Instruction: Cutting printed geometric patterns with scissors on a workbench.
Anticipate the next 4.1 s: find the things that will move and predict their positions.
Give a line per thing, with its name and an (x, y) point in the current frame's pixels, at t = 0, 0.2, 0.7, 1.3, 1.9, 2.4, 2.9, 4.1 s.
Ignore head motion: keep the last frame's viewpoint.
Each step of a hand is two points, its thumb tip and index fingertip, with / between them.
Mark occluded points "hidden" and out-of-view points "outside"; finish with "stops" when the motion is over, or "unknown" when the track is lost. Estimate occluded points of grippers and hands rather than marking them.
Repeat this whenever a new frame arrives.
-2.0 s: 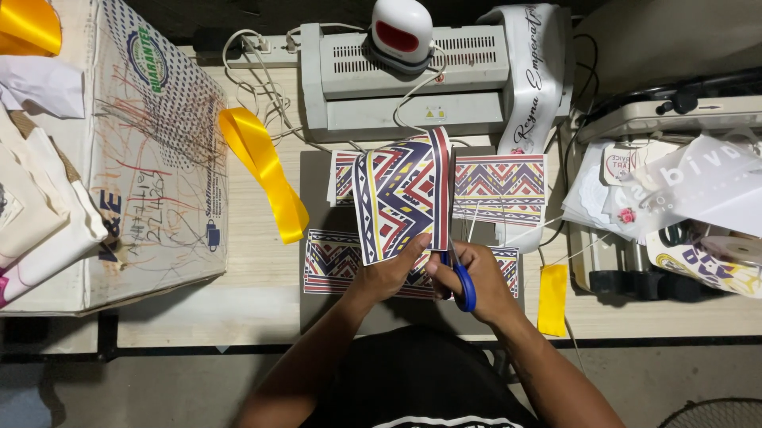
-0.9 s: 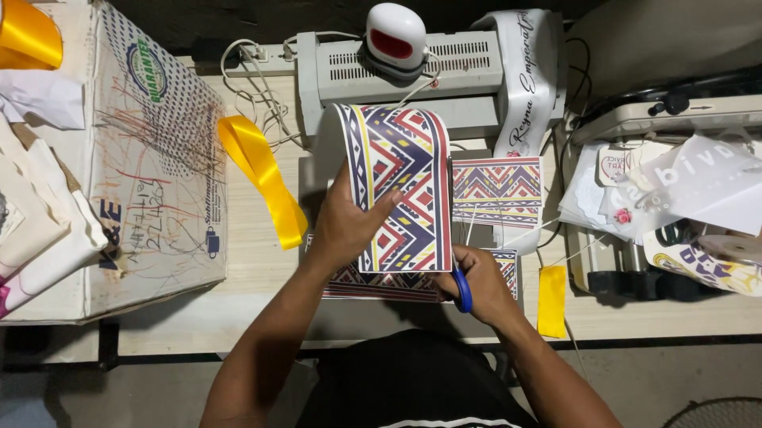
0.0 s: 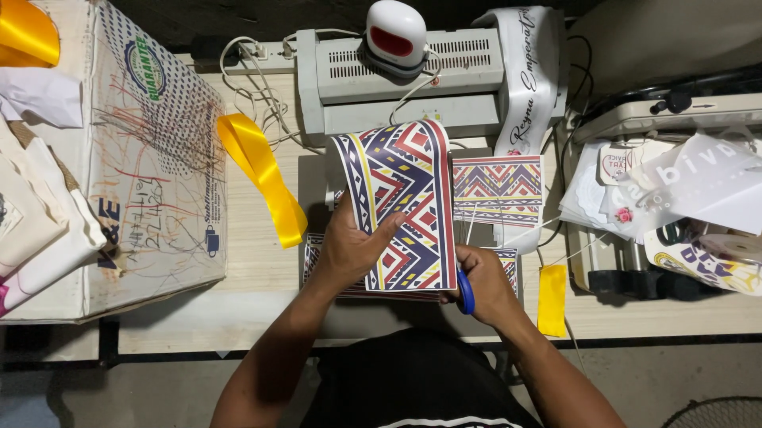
left hand: (399, 218)/(390, 191) (402, 220)/(392, 192) (410, 232)/(402, 208) (380, 159)/(393, 158) (403, 203)/(397, 169) (401, 205)/(394, 171) (397, 210)/(388, 177) (342, 189)/(388, 172)

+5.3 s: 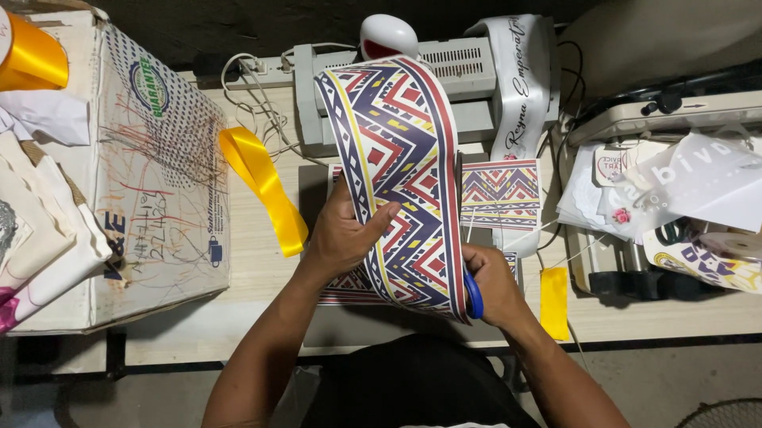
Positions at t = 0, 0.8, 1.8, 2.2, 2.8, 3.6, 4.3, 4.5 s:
blue-handled scissors: (469, 281) (470, 264) (470, 272) (470, 274) (472, 271) (474, 269) (482, 260) (482, 260)
geometric patterned paper strip: (405, 190) (409, 184) (413, 182) (412, 182) (417, 190) (420, 193) (429, 202) (429, 202)
left hand: (395, 208)/(390, 177) (400, 221)/(399, 191) (403, 197)/(392, 160) (401, 204)/(391, 172) (407, 214)/(400, 184) (408, 220)/(399, 185) (419, 235)/(413, 197) (420, 235)/(414, 199)
right hand: (430, 286)/(429, 254) (435, 269)/(430, 241) (430, 290)/(429, 254) (429, 288)/(429, 255) (436, 271)/(433, 248) (438, 267)/(436, 248) (444, 256)/(443, 232) (444, 255)/(442, 233)

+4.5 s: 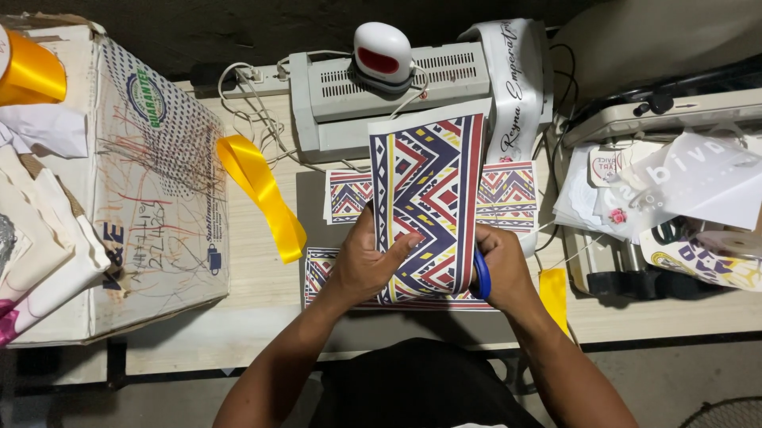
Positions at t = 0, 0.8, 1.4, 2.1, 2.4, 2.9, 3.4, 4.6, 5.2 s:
blue-handled scissors: (480, 262) (524, 206) (504, 204) (456, 249) (435, 263) (438, 259) (439, 259) (454, 253) (508, 211)
geometric patterned paper strip: (425, 204) (427, 216) (432, 215) (379, 185) (371, 177) (375, 183) (380, 183) (400, 210) (403, 217)
left hand: (417, 238)/(410, 202) (404, 245)/(410, 207) (449, 298)/(445, 274) (407, 210)/(409, 204) (401, 202)/(403, 193) (410, 209)/(413, 197) (414, 209)/(415, 200) (428, 236)/(428, 222) (430, 250)/(435, 233)
right hand: (441, 257)/(439, 236) (507, 223)/(487, 210) (469, 227)/(469, 231) (432, 280)/(431, 268) (415, 296)/(419, 288) (419, 290)/(425, 291) (419, 286)/(429, 295) (429, 275)/(436, 280) (465, 230)/(469, 220)

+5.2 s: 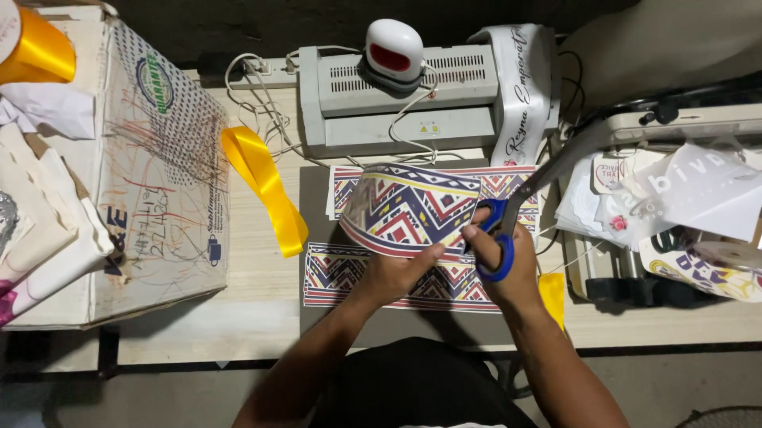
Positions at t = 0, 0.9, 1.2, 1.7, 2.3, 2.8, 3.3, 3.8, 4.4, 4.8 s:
blue-handled scissors: (512, 212) (527, 237) (523, 234) (484, 207) (483, 224) (464, 251) (458, 264) (455, 274) (458, 285) (458, 286)
geometric patterned paper strip: (407, 214) (365, 184) (349, 167) (407, 171) (396, 212) (381, 176) (390, 182) (383, 183) (384, 189) (385, 189)
left hand: (433, 248)/(438, 231) (309, 170)/(303, 150) (332, 166)/(336, 152) (396, 203)/(398, 172) (387, 186)/(379, 161) (386, 194)/(375, 164) (392, 200)/(381, 170) (387, 193)/(374, 162) stops
right hand: (469, 229)/(473, 220) (500, 253)/(504, 253) (491, 240)/(502, 226) (445, 227)/(450, 225) (458, 250)/(447, 233) (435, 281)/(438, 257) (430, 295)/(425, 268) (428, 296)/(425, 277) (427, 294)/(423, 284) (427, 295)/(422, 284)

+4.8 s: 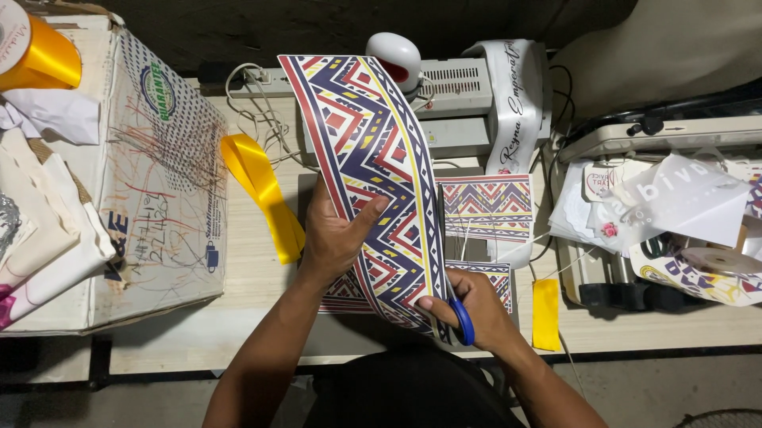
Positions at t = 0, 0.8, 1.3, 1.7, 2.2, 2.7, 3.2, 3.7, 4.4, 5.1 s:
blue-handled scissors: (451, 291) (454, 286) (454, 283) (457, 279) (458, 279) (452, 286) (459, 297) (459, 298) (462, 291) (468, 294)
geometric patterned paper strip: (381, 196) (385, 196) (385, 196) (393, 196) (396, 198) (392, 199) (403, 216) (401, 217) (408, 228) (416, 238)
left hand: (383, 202)/(369, 171) (392, 214)/(379, 182) (392, 215)/(379, 184) (400, 229)/(390, 197) (401, 235)/(392, 204) (387, 196)/(367, 165) (392, 225)/(376, 199) (390, 225)/(376, 195) (399, 244)/(386, 216) (404, 258)/(396, 227)
right hand: (421, 300)/(416, 290) (424, 300)/(420, 283) (422, 295)/(418, 283) (428, 293)/(422, 277) (425, 287)/(419, 278) (420, 300)/(421, 286) (428, 307)/(426, 290) (426, 304)/(425, 293) (431, 299)/(427, 283) (434, 296)/(431, 278)

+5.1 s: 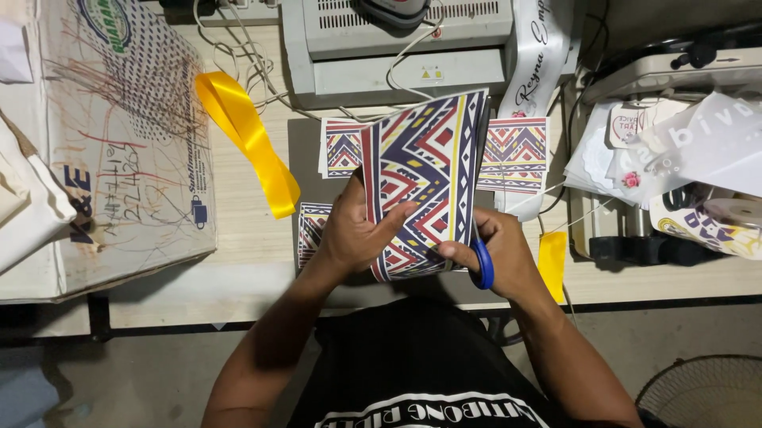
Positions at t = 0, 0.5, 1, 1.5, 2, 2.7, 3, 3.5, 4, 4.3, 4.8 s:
blue-handled scissors: (479, 245) (482, 243) (464, 231) (541, 212) (530, 215) (499, 206) (486, 206) (485, 205) (506, 201) (528, 195) (537, 180)
geometric patterned paper strip: (423, 184) (427, 188) (340, 154) (378, 191) (410, 236) stops
geometric patterned paper strip: (500, 150) (500, 150) (500, 150) (500, 150) (500, 150) (500, 150) (500, 150) (441, 147) (408, 122) (346, 158) (359, 171)
left hand: (409, 207)/(399, 171) (412, 211)/(401, 178) (321, 147)/(300, 132) (265, 176)/(255, 163) (315, 242)/(311, 239) (340, 154)/(329, 130) (347, 146)/(333, 117) (340, 143)/(333, 134) (347, 113)/(349, 99) (262, 138)/(273, 131) (197, 113)/(178, 110)
right hand: (441, 248)/(438, 227) (443, 244)/(440, 228) (433, 268)/(435, 244) (510, 213)/(513, 210) (506, 227)/(511, 227) (475, 222)/(496, 217) (467, 229)/(485, 219) (465, 231)/(486, 220) (480, 218)/(491, 212) (500, 197)/(506, 193) (518, 187)/(495, 180)

